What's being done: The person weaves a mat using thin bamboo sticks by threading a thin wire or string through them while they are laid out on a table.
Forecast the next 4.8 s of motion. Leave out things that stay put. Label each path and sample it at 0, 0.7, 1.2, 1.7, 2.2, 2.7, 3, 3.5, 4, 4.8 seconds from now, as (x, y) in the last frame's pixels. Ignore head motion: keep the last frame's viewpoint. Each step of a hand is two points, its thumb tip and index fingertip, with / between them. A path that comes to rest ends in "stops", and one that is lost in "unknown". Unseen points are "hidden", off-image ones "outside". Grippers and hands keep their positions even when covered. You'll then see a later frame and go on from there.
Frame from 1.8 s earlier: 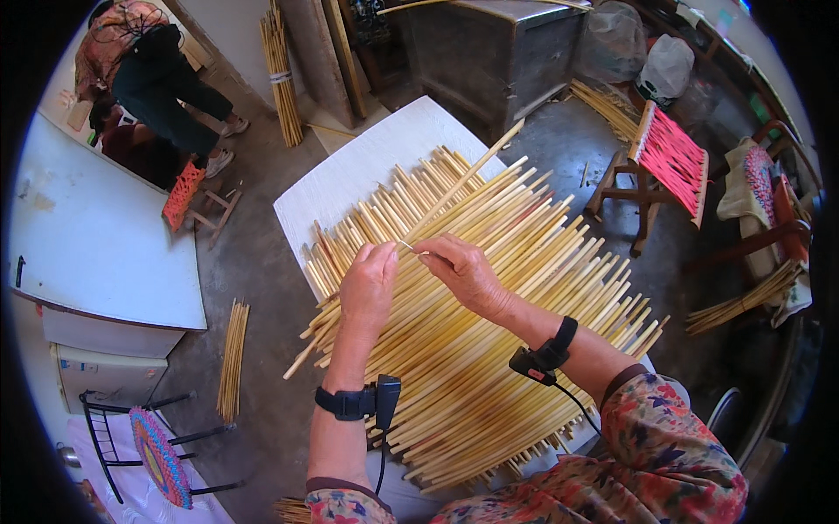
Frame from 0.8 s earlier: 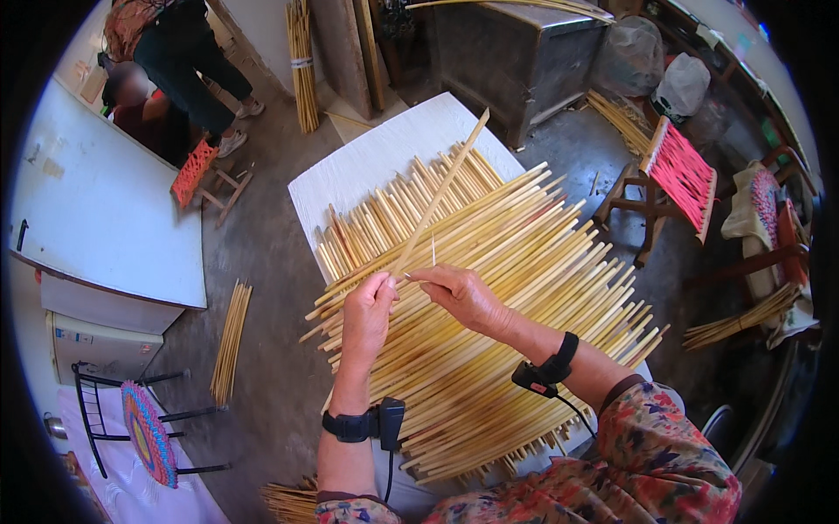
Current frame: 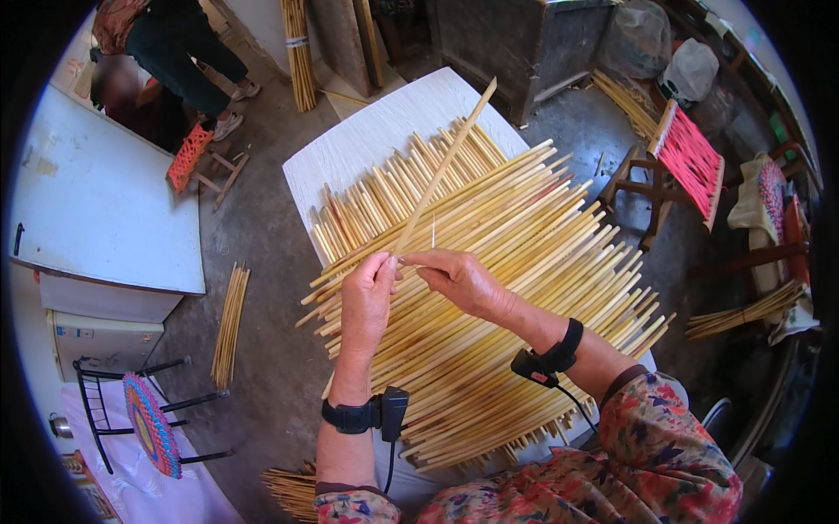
pale bamboo stick: (406, 233) (409, 241) (417, 239) (413, 246) (403, 243) (415, 251) (419, 253) (413, 260) (406, 246) (399, 229)
needle with thin thread: (404, 263) (404, 265) (410, 264) (419, 261) (412, 255) (412, 254) (412, 246) (422, 248) (432, 238) (424, 215)
left hand: (394, 259)/(397, 257) (397, 263)/(395, 257) (403, 264)/(402, 259) (403, 263)/(403, 264) (399, 259)/(400, 261) (411, 263)/(408, 259) (417, 264)/(414, 256) (419, 266)/(413, 268) (415, 254)/(414, 251) (419, 222)/(417, 221)
right hand: (422, 274)/(408, 259) (422, 273)/(412, 264) (420, 269)/(414, 265) (436, 273)/(430, 261) (430, 266)/(425, 259) (430, 264)/(425, 265) (425, 257)/(425, 269) (422, 238)/(429, 264) (438, 247)/(454, 252) (424, 197)/(429, 201)

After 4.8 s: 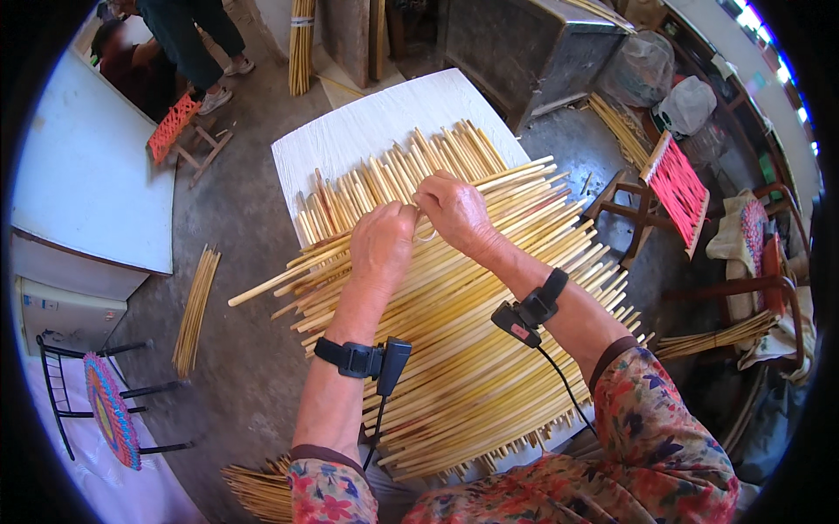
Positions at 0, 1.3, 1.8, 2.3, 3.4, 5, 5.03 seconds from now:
pale bamboo stick: (391, 225) (409, 210) (414, 214) hidden hidden hidden hidden
bamboo stick with brown tip: (417, 212) (417, 212) (417, 212) (417, 212) (428, 188) (411, 202) (410, 203)
needle with thin thread: (419, 214) (378, 113) (366, 121) (390, 127) (422, 196) hidden hidden
left hand: (414, 220)/(411, 219) (406, 217)/(411, 202) (403, 225)/(404, 209) (442, 246)/(433, 208) (418, 229)/(420, 205) (355, 230)/(361, 222) (355, 231)/(360, 223)
right hand: (422, 195)/(426, 199) (376, 112)/(375, 114) (366, 118)/(365, 120) (388, 124)/(386, 127) (429, 194)/(431, 195) stops

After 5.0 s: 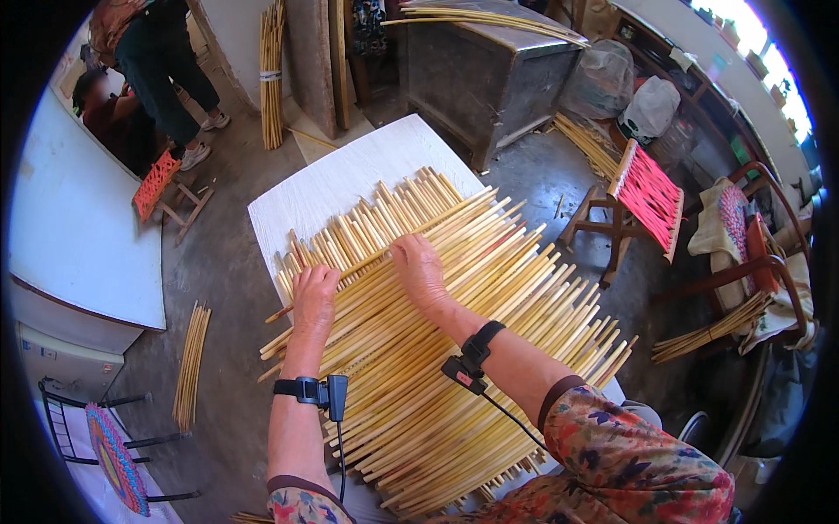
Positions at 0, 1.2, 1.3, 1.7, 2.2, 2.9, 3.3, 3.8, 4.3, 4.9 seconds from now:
bamboo stick with brown tip: (378, 255) (380, 257) (384, 253) (384, 251) (378, 257) (381, 254) (379, 256) (373, 263) (370, 258) (360, 254)
left hand: (331, 285)/(336, 277) (374, 279)/(375, 261) (377, 269)/(377, 257) (376, 260)/(378, 257) (370, 261)/(371, 258) (368, 266)/(370, 261) (368, 265)/(372, 262) (366, 262)/(365, 261) (363, 262)/(365, 260) (354, 263)/(350, 261)

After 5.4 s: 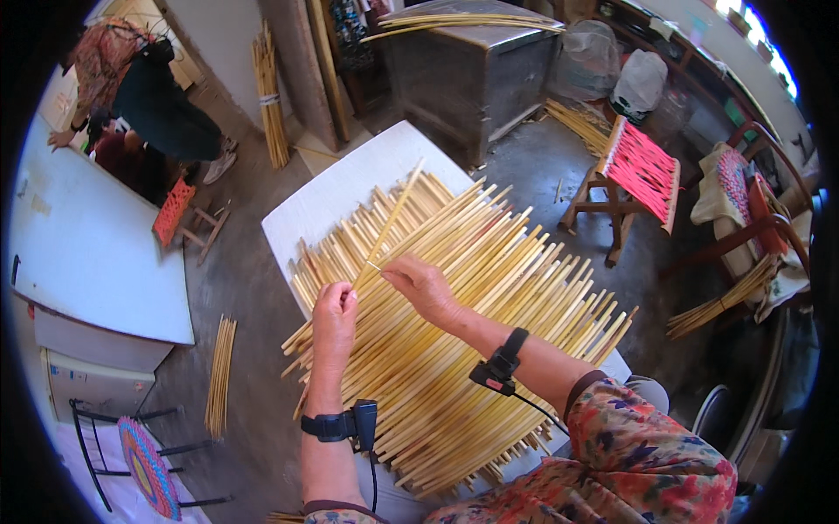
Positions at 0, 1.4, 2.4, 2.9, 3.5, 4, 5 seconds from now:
bamboo stick with brown tip: (361, 278) (361, 292) (370, 296) (372, 296) (368, 293) (376, 296) (376, 300)
needle with thin thread: (374, 266) (367, 301) (375, 307) (384, 302) (386, 295) (389, 297) (388, 287)
left hand: (353, 295)/(350, 290) (355, 301)/(363, 301) (365, 306)/(370, 305) (370, 307)/(371, 303) (372, 300)/(367, 296) (378, 300)/(374, 294) (384, 301)/(382, 295)
right hand: (385, 277)/(387, 272) (385, 306)/(369, 294) (386, 305)/(382, 303) (398, 307)/(396, 301) (400, 305)/(397, 304) (398, 299)/(396, 306) (390, 276)/(394, 287)

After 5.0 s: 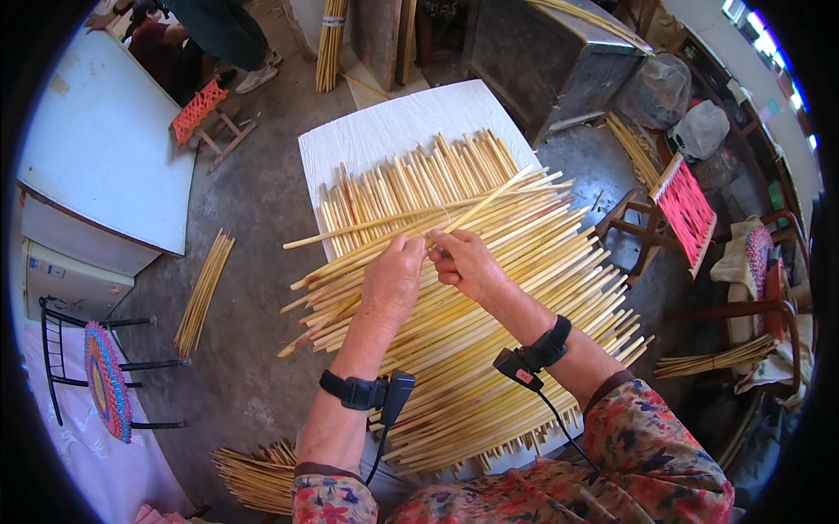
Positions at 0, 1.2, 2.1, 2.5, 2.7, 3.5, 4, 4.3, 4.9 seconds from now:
bamboo stick with brown tip: (413, 252) (414, 215) hidden hidden hidden hidden hidden hidden hidden
needle with thin thread: (429, 241) (433, 136) (411, 112) (401, 117) (397, 117) (412, 110) (408, 112) (421, 131) hidden
left hand: (422, 255)/(421, 248) (421, 209)/(419, 208) (439, 227)/(431, 196) (452, 237)/(439, 205) (447, 236)/(437, 205) (453, 234)/(441, 205) (451, 233)/(441, 204) (452, 234)/(439, 205) (439, 230)/(432, 203)
right hand: (435, 230)/(435, 244) (431, 142)/(425, 155) (411, 113)/(410, 117) (401, 112)/(400, 119) (399, 113)/(397, 122) (414, 103)/(411, 113) (408, 107)/(406, 117) (425, 133)/(424, 137) (462, 188)/(453, 176)

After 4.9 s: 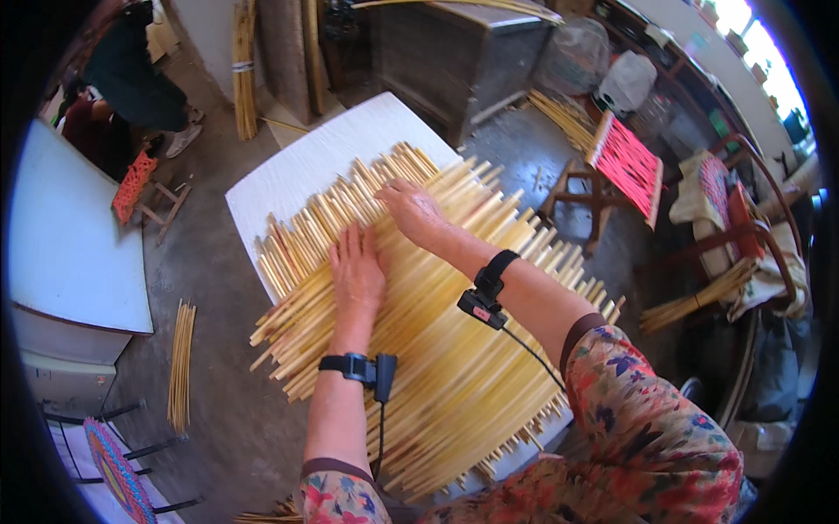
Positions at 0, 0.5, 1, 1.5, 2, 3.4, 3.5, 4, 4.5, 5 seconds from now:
left hand: (380, 253)/(367, 228) (361, 245)/(348, 217) (399, 355)/(395, 323) (403, 352)/(388, 317) (400, 347)/(386, 311) (428, 387)/(427, 352) (438, 418)/(440, 385) unknown
right hand: (392, 205)/(381, 195) (558, 337)/(546, 325) (518, 393)/(508, 375) (478, 391)/(478, 356) (474, 390)/(475, 354) (470, 386)/(472, 349) (469, 386)/(471, 349) (466, 386)/(468, 348) (461, 386)/(464, 348) (474, 354)/(489, 313)

